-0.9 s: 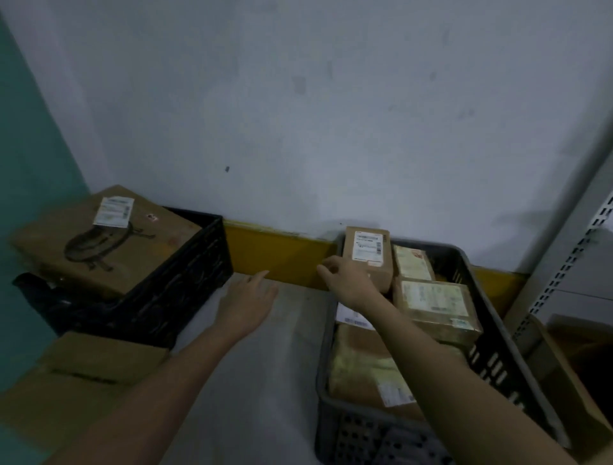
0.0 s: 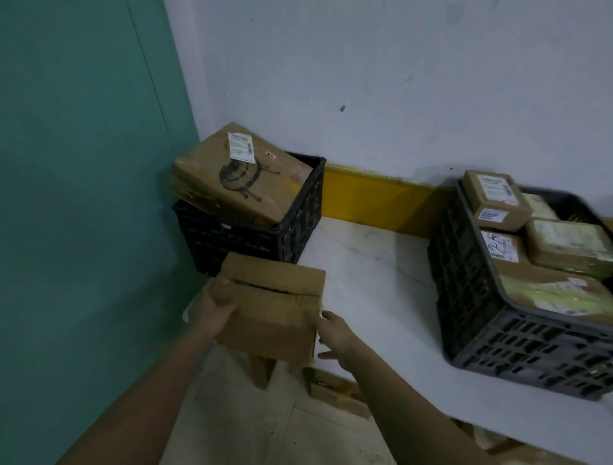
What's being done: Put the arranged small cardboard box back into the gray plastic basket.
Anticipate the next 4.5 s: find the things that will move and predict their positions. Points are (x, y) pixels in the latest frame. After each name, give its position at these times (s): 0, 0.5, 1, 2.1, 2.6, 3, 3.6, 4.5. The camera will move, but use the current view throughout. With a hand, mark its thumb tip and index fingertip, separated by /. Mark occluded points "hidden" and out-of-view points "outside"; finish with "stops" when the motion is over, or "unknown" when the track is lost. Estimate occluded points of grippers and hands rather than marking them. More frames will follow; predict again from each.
taped brown cardboard box: (268, 307) (334, 290) (417, 221) (475, 228) (567, 196) outside outside outside
left hand: (238, 301)/(216, 286) (304, 292)/(277, 275) (346, 180)/(334, 205) (370, 204)/(378, 200) (449, 180)/(425, 168) (607, 230)/(589, 187) (592, 265)/(570, 210) (561, 244)/(574, 229)
right hand: (309, 308)/(319, 312) (383, 290)/(386, 292) (453, 267)/(470, 240) (540, 246)/(501, 236) outside outside outside outside

